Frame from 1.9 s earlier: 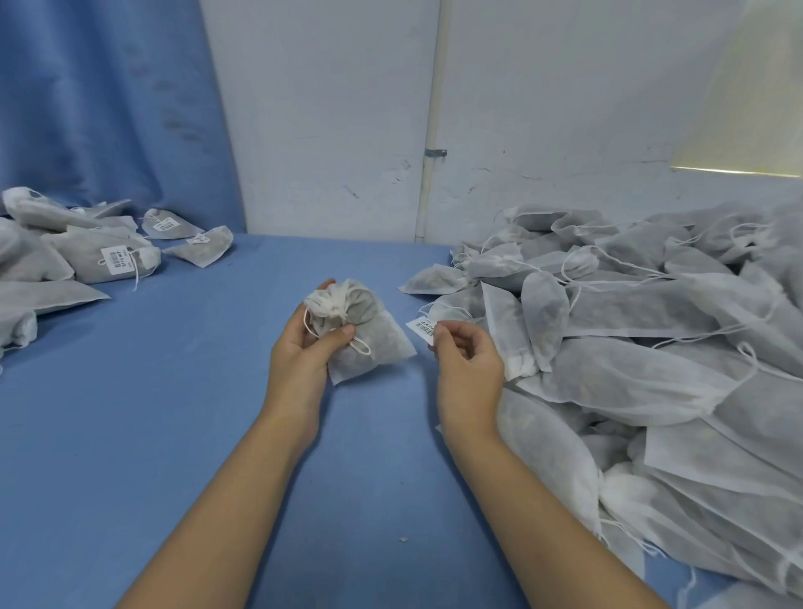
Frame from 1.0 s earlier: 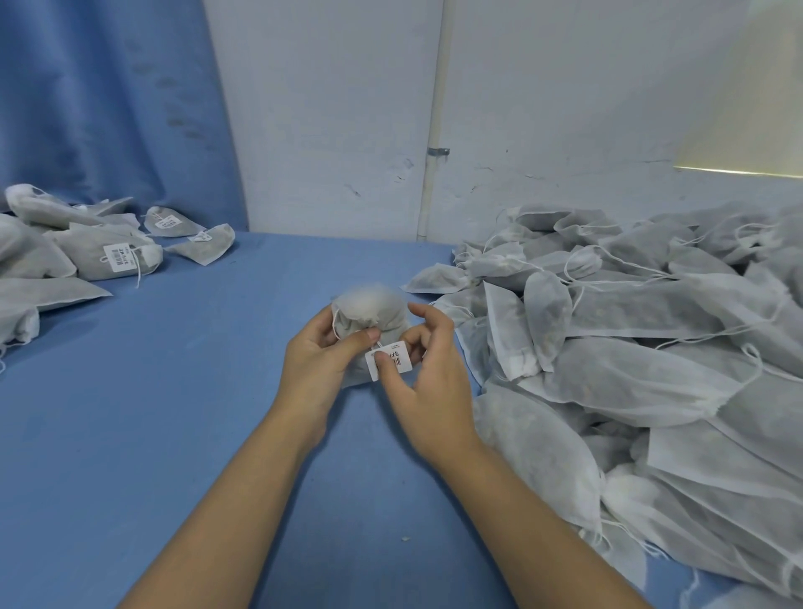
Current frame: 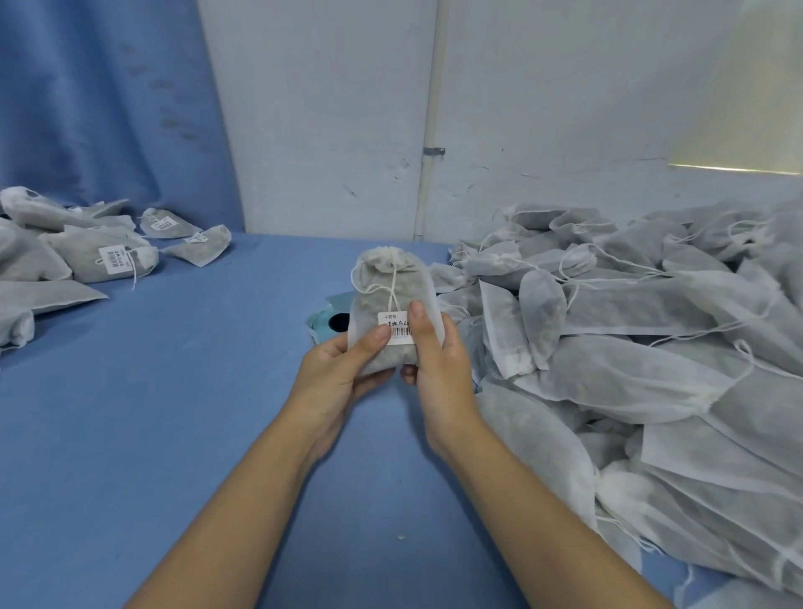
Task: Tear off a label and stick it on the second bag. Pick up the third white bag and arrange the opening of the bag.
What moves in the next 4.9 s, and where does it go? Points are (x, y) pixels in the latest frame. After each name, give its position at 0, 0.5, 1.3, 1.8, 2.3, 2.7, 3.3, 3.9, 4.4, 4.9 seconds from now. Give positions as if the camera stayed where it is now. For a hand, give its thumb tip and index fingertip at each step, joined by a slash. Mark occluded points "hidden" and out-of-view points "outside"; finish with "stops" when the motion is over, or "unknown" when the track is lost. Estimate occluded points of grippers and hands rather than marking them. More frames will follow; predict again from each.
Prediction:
white drawstring bag: (393, 310) (387, 320) (384, 317) (126, 231) (105, 286) stops
white barcode label: (397, 328) (388, 335) (390, 331) (251, 308) (89, 281) stops
white drawstring bag: (506, 329) (506, 329) (506, 329) (506, 329) (506, 327) (457, 305) (419, 326) (422, 334) (432, 304) (429, 321)
left hand: (387, 329)/(402, 325) (359, 304)/(399, 343) (370, 331)/(381, 345) (285, 288)/(282, 283) (389, 324)/(399, 319) (378, 319)/(390, 312) (363, 320)/(360, 322) (386, 362)/(389, 386) (412, 340)/(418, 353) (398, 333)/(404, 333)
right hand: (409, 303)/(403, 319) (401, 311)/(390, 339) (405, 314)/(392, 339) (395, 341)/(377, 341) (445, 320)/(495, 297) (417, 338)/(433, 289) (379, 370)/(351, 370) (444, 351)/(435, 350) (428, 318)/(426, 323) (439, 338)/(396, 355)

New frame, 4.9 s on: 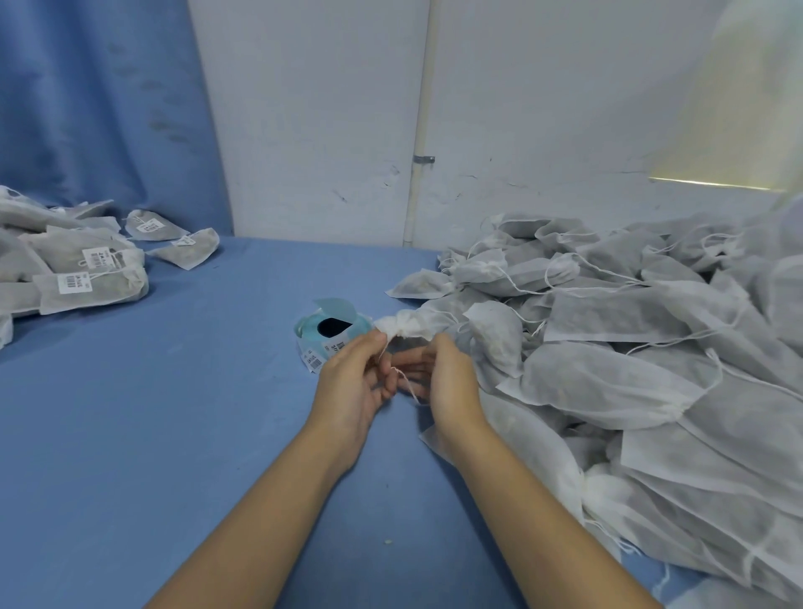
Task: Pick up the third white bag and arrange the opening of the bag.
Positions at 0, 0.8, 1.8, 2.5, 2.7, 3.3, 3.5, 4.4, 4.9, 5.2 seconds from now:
white drawstring bag: (417, 326) (415, 328) (401, 333) (393, 345) (392, 347) (385, 334) (395, 331) (396, 328) (404, 332) (404, 334)
left hand: (386, 338)/(392, 338) (382, 365)/(386, 359) (398, 372)/(400, 367) (391, 355)/(401, 360) (378, 348)/(388, 352) (379, 346)/(389, 350) (391, 346)/(399, 355) (390, 351)/(399, 359) (402, 357)/(405, 366) (401, 361)/(404, 371)
right hand: (426, 344)/(384, 360) (404, 348)/(391, 344) (421, 353)/(413, 362) (413, 350)/(405, 333) (400, 354)/(394, 346) (390, 359)/(392, 362) (396, 356)/(402, 361) (407, 347)/(400, 348) (424, 340)/(423, 343) (425, 340)/(423, 343)

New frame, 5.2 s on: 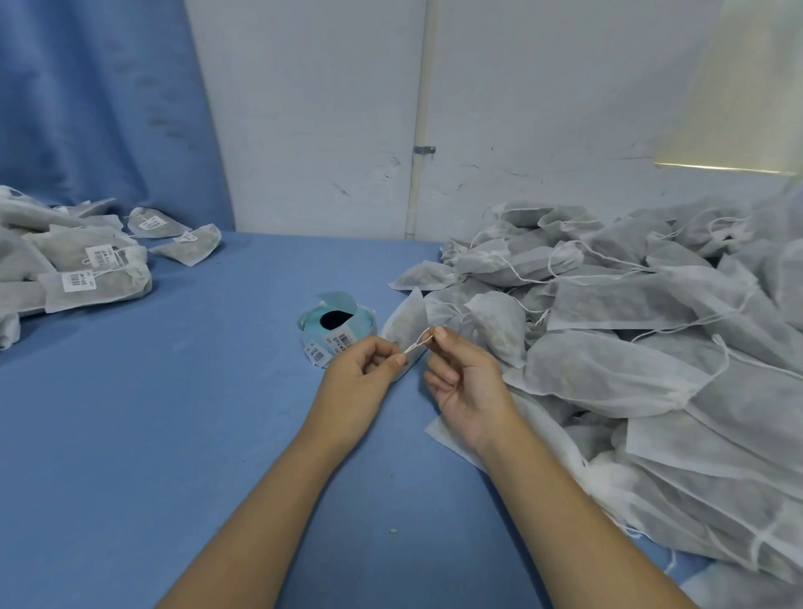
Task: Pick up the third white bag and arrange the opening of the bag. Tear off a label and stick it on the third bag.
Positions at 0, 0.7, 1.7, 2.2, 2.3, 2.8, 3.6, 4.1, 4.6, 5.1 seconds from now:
white drawstring bag: (406, 325) (388, 342) (355, 322) (346, 304) (343, 302) (272, 360) (324, 381) (363, 385) stops
left hand: (404, 353)/(407, 362) (359, 375)/(375, 328) (321, 304)/(298, 264) (343, 295)/(318, 282) (335, 293)/(327, 281) (265, 341)/(265, 314) (305, 368)/(327, 336) (350, 360)/(376, 362) (353, 371)/(382, 352) (350, 370)/(380, 355)
right hand: (428, 331)/(426, 334) (428, 336)/(438, 335) (377, 349)/(388, 346) (385, 335)/(392, 335) (392, 348)/(399, 346) (370, 366)/(390, 336) (400, 340)/(406, 336) (409, 335)/(404, 312) (392, 361)/(375, 329) (407, 341)/(398, 339)

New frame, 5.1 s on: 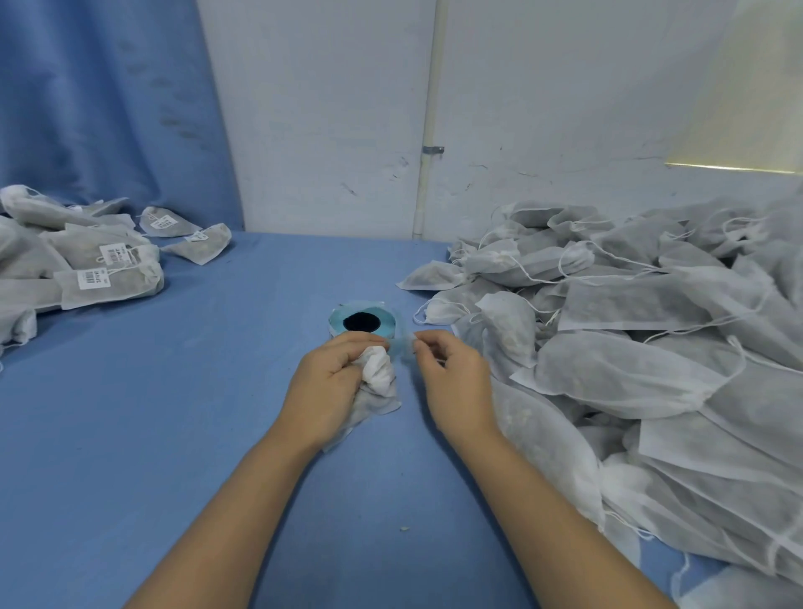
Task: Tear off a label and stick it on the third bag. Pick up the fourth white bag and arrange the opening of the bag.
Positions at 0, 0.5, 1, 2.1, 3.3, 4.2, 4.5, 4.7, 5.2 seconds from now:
white drawstring bag: (374, 385) (376, 369) (369, 347) (391, 324) (400, 317) (24, 276) stops
white barcode label: hidden (424, 330) (389, 366) (394, 349) (402, 329) (4, 282) stops
white drawstring bag: (508, 326) (508, 326) (508, 326) (508, 326) (508, 326) (503, 319) (425, 308) (390, 305) (445, 318)
blue roll of labels: (363, 325) (378, 307) (378, 307) (378, 307) (378, 307) (378, 307) (378, 307) (373, 311) (363, 319)
left hand: (360, 369)/(390, 354) (363, 363)/(378, 308) (370, 338)/(348, 287) (388, 316)/(377, 299) (386, 316)/(403, 353) (396, 319)/(408, 313) (397, 312)/(411, 315) (394, 310)/(393, 311) (369, 357)/(393, 323)
right hand: (417, 340)/(407, 339) (441, 330)/(435, 320) (402, 361)/(409, 326) (374, 339)/(391, 331) (417, 313)/(404, 323) (489, 310)/(460, 323) (416, 349)/(401, 342) (406, 354)/(408, 332) (440, 334)/(456, 299)

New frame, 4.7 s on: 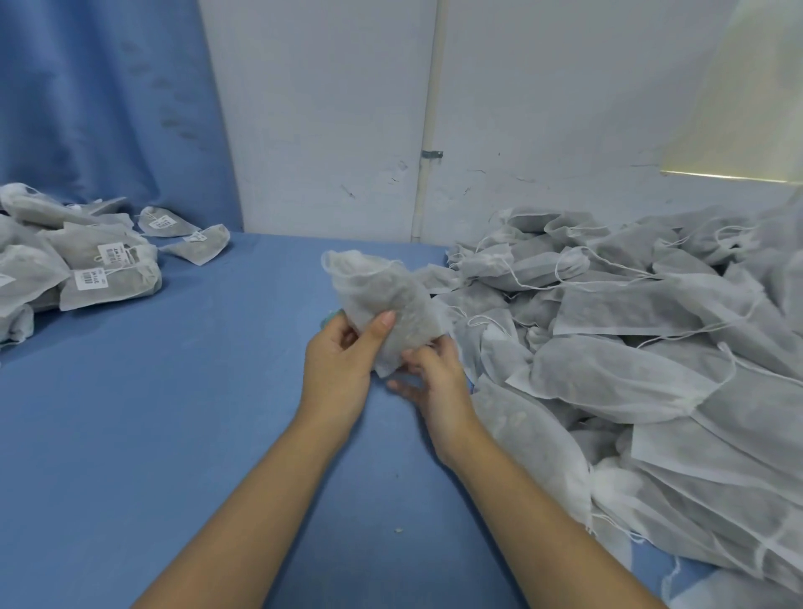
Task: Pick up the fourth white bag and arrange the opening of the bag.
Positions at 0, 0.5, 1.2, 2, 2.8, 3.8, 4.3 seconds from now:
white drawstring bag: (388, 308) (442, 321) (428, 326) (418, 328) (391, 334) (382, 327) (402, 325)
blue roll of labels: (356, 318) (360, 321) (346, 323) (295, 333) stops
left hand: (391, 313)/(390, 313) (366, 359)/(390, 326) (349, 346)/(343, 323) (373, 308)/(370, 331) (373, 345)/(377, 340) (402, 364)/(412, 323) (400, 360)/(409, 346)
right hand: (402, 356)/(405, 334) (437, 337)/(452, 303) (427, 343)/(439, 317) (420, 350)/(424, 317) (403, 368)/(413, 315) (402, 350)/(387, 354) (420, 335)/(408, 328)

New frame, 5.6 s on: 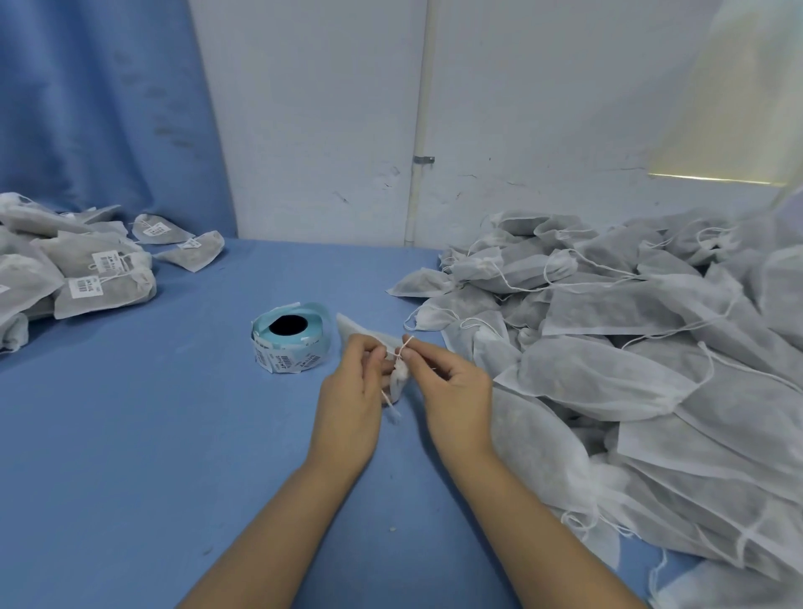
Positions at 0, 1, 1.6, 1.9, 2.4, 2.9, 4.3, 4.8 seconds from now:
white drawstring bag: (378, 347) (399, 339) (407, 356) (405, 348) (397, 344) (399, 351) (358, 353) (372, 342)
left hand: (377, 347)/(388, 359) (400, 358)/(401, 370) (382, 347)/(384, 361) (389, 349)/(396, 357) (397, 357)/(405, 361) (397, 362)/(412, 355) (304, 332)/(316, 325) (371, 355)/(347, 317)
right hand: (403, 350)/(402, 334) (414, 352)/(412, 339) (383, 361)/(385, 366) (397, 363)/(397, 365) (415, 351)/(416, 355) (426, 345)/(425, 346) (398, 359)/(411, 360) (398, 358)/(405, 357)

